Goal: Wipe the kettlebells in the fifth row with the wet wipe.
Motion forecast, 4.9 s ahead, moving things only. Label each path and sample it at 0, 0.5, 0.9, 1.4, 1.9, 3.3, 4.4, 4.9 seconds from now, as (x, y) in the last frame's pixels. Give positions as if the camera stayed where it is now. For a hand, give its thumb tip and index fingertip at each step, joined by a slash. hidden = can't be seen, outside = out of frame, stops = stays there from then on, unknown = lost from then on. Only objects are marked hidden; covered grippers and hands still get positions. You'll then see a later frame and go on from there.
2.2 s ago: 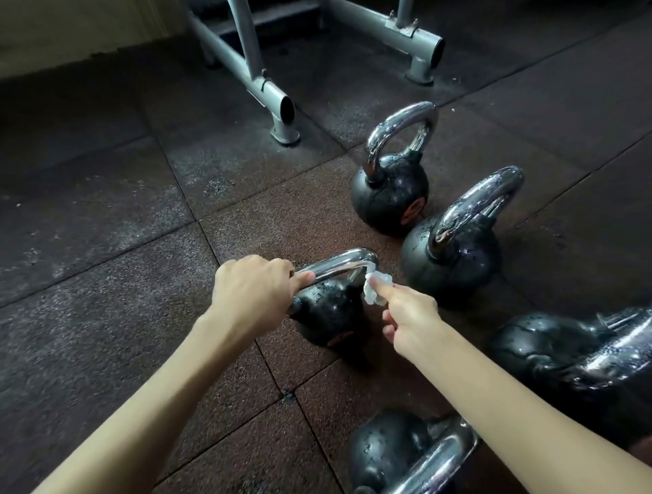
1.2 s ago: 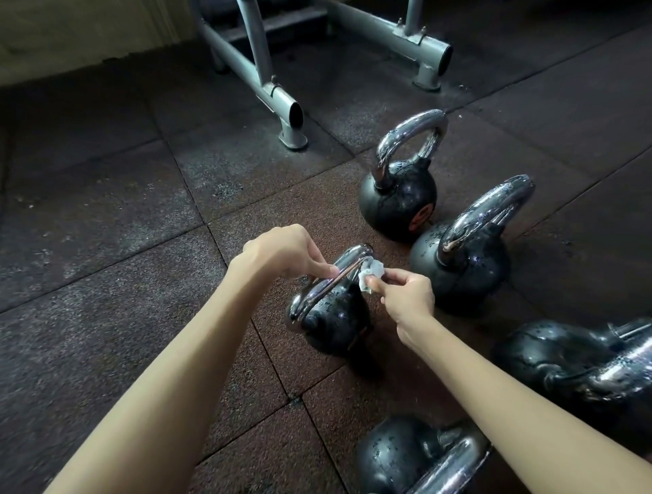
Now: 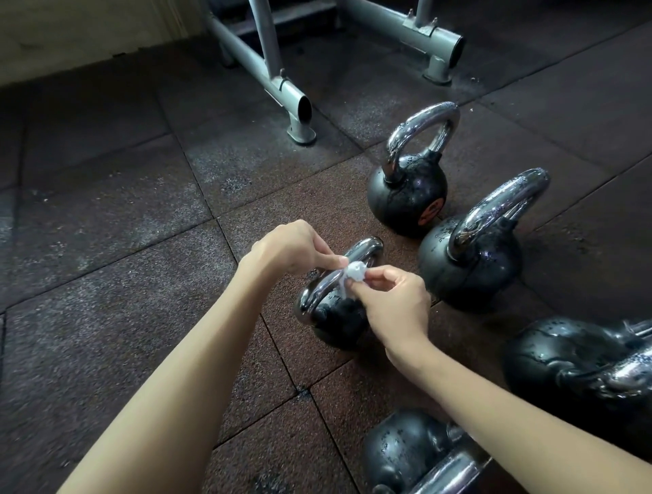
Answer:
white wet wipe: (352, 274) (317, 319) (355, 312) (414, 281) (402, 270) (296, 258) (290, 349) (291, 276)
small black kettlebell with chrome handle: (339, 295) (337, 293) (341, 300) (336, 299) (333, 293) (301, 310) (298, 304) (291, 310)
left hand: (356, 261)/(341, 264) (352, 258)/(337, 262) (325, 292)/(332, 273) (331, 263)/(337, 262) (334, 222)/(306, 231) (278, 291)/(287, 290) (266, 283)/(271, 282) (268, 294)/(274, 293)
right hand: (345, 274)/(356, 278) (316, 320)/(320, 321) (356, 313)/(363, 308) (405, 281)/(419, 281) (396, 275)/(406, 273) (295, 256)/(300, 242) (290, 344)/(285, 339) (292, 275)/(302, 273)

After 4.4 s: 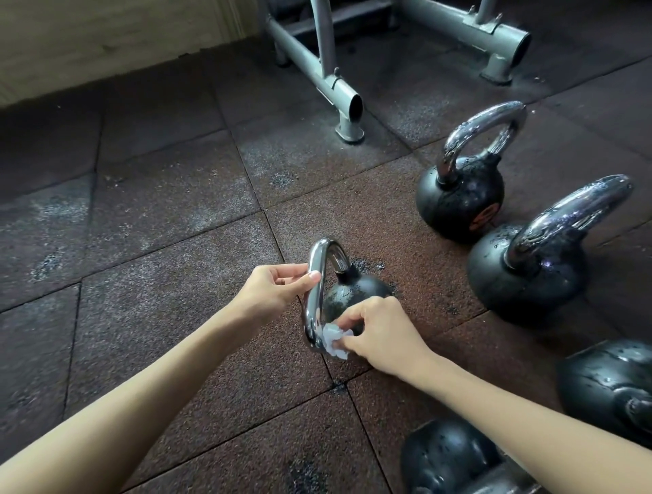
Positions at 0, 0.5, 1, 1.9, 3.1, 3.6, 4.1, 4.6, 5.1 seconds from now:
white wet wipe: (335, 340) (339, 270) (334, 270) (329, 276) (343, 316) (368, 287) (447, 267) (451, 271) (455, 273)
small black kettlebell with chrome handle: (346, 297) (341, 302) (339, 302) (343, 303) (350, 294) (358, 295) (371, 289) (364, 299) (368, 303)
left hand: (317, 274)/(321, 274) (318, 284)/(324, 284) (320, 280)/(323, 279) (319, 275)/(327, 278) (333, 266)/(335, 279) (345, 259)/(329, 280) (383, 274)/(369, 260) (377, 283)/(362, 265) (385, 274)/(337, 285)
right hand: (336, 336)/(331, 330) (340, 269)/(350, 268) (334, 270)/(343, 271) (326, 284)/(329, 269) (342, 322)/(349, 318) (375, 293)/(371, 285) (448, 274)/(453, 264) (450, 276)/(455, 267) (455, 281)/(460, 269)

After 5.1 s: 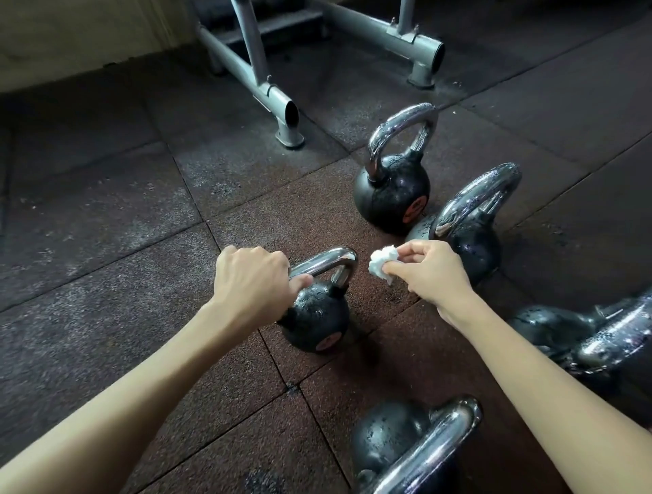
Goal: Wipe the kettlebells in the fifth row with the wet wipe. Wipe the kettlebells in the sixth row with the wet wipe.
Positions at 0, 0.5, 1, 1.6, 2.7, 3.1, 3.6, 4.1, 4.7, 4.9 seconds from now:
white wet wipe: (383, 263) (466, 281) hidden hidden hidden hidden hidden hidden outside outside
left hand: (316, 270)/(271, 286) (384, 272)/(378, 251) unknown
right hand: (383, 270)/(387, 259) (469, 282)/(474, 279) unknown

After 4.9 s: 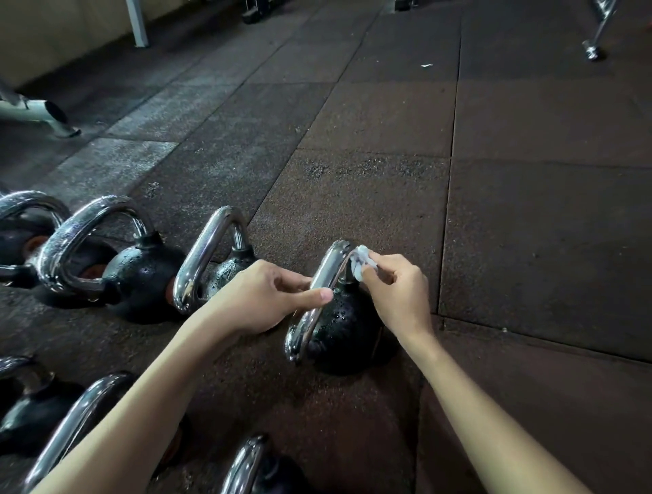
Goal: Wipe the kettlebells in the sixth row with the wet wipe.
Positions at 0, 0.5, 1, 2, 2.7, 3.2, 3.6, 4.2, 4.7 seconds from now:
white wet wipe: (362, 262) (365, 253) (347, 272) (323, 322) (369, 291) (311, 245) (280, 241) (312, 248) (386, 295)
small black kettlebell with chrome handle: (334, 314) (339, 309) (336, 308) (339, 293) (327, 316) (317, 327) (317, 327) (330, 332) (364, 359)
left hand: (338, 289)/(333, 296) (337, 264)/(333, 272) (333, 265)/(336, 276) (366, 223)/(343, 225) (352, 260)/(331, 275) (301, 239)/(326, 263) (278, 242)/(288, 247) (312, 249)/(314, 234) (389, 300)/(393, 281)
right hand: (362, 266)/(361, 253) (359, 257)/(371, 240) (348, 277)/(350, 264) (327, 325)/(331, 312) (365, 300)/(379, 283) (315, 246)/(324, 233) (352, 246)/(362, 235) (334, 308)/(339, 309) (405, 362)/(401, 336)

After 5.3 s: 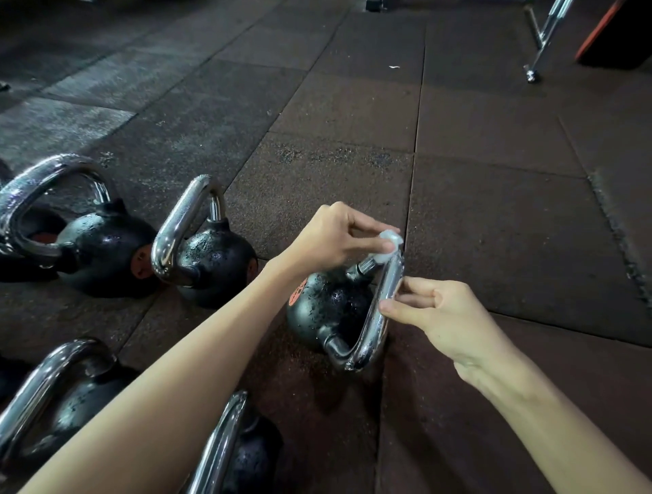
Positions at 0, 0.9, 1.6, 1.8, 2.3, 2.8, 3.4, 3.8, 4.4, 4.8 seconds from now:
white wet wipe: (388, 244) (351, 319) (314, 336) (294, 331) (277, 233) (348, 201) (328, 206) (326, 204) (292, 271) (288, 306)
small black kettlebell with chrome handle: (343, 308) (350, 294) (333, 295) (324, 294) (302, 290) (310, 284) (314, 285) (313, 283) (309, 291) (306, 284)
left hand: (387, 247)/(389, 235) (358, 312)/(362, 302) (321, 328)/(325, 316) (300, 321)/(301, 318) (274, 228)/(274, 226) (322, 252)/(304, 246) (320, 273)/(305, 259) (311, 268)/(306, 256) (317, 197)/(306, 214) (331, 217)/(311, 226)
right hand: (377, 307)/(375, 285) (381, 275)/(378, 263) (358, 266)/(359, 254) (337, 260)/(346, 246) (294, 244)/(307, 190) (347, 207)/(347, 186) (331, 218)/(322, 207) (329, 212)/(318, 195) (306, 268)/(286, 263) (312, 300)/(281, 298)

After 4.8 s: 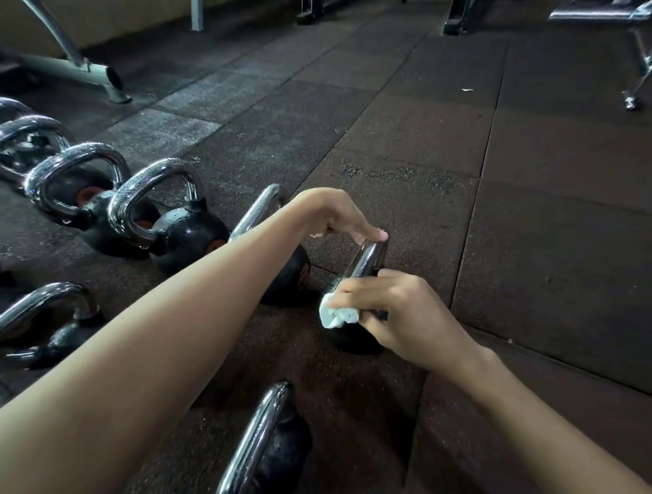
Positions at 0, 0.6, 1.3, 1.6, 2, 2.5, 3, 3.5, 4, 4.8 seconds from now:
white wet wipe: (337, 312) (327, 326) (341, 338) (387, 324) (373, 263) (359, 262) (345, 260) (327, 250) (324, 254) (301, 292)
small black kettlebell with chrome handle: (357, 293) (356, 287) (353, 292) (357, 298) (361, 299) (340, 295) (334, 290) (317, 285) (314, 286) (322, 278)
left hand: (387, 234)/(366, 240) (374, 252)/(384, 222) (379, 250)/(384, 227) (383, 247)/(369, 240) (369, 263)/(357, 243) (353, 264)/(348, 250) (332, 256)/(326, 243) (310, 251)/(312, 241) (310, 249)/(309, 238) (309, 245)/(306, 235)
right hand: (360, 309)/(333, 303) (353, 318)/(327, 316) (344, 340)/(333, 334) (415, 319)/(396, 315) (376, 271)/(381, 257) (356, 267)/(357, 260) (353, 266)/(353, 255) (319, 254)/(324, 243) (313, 254)/(323, 246) (293, 299)/(297, 290)

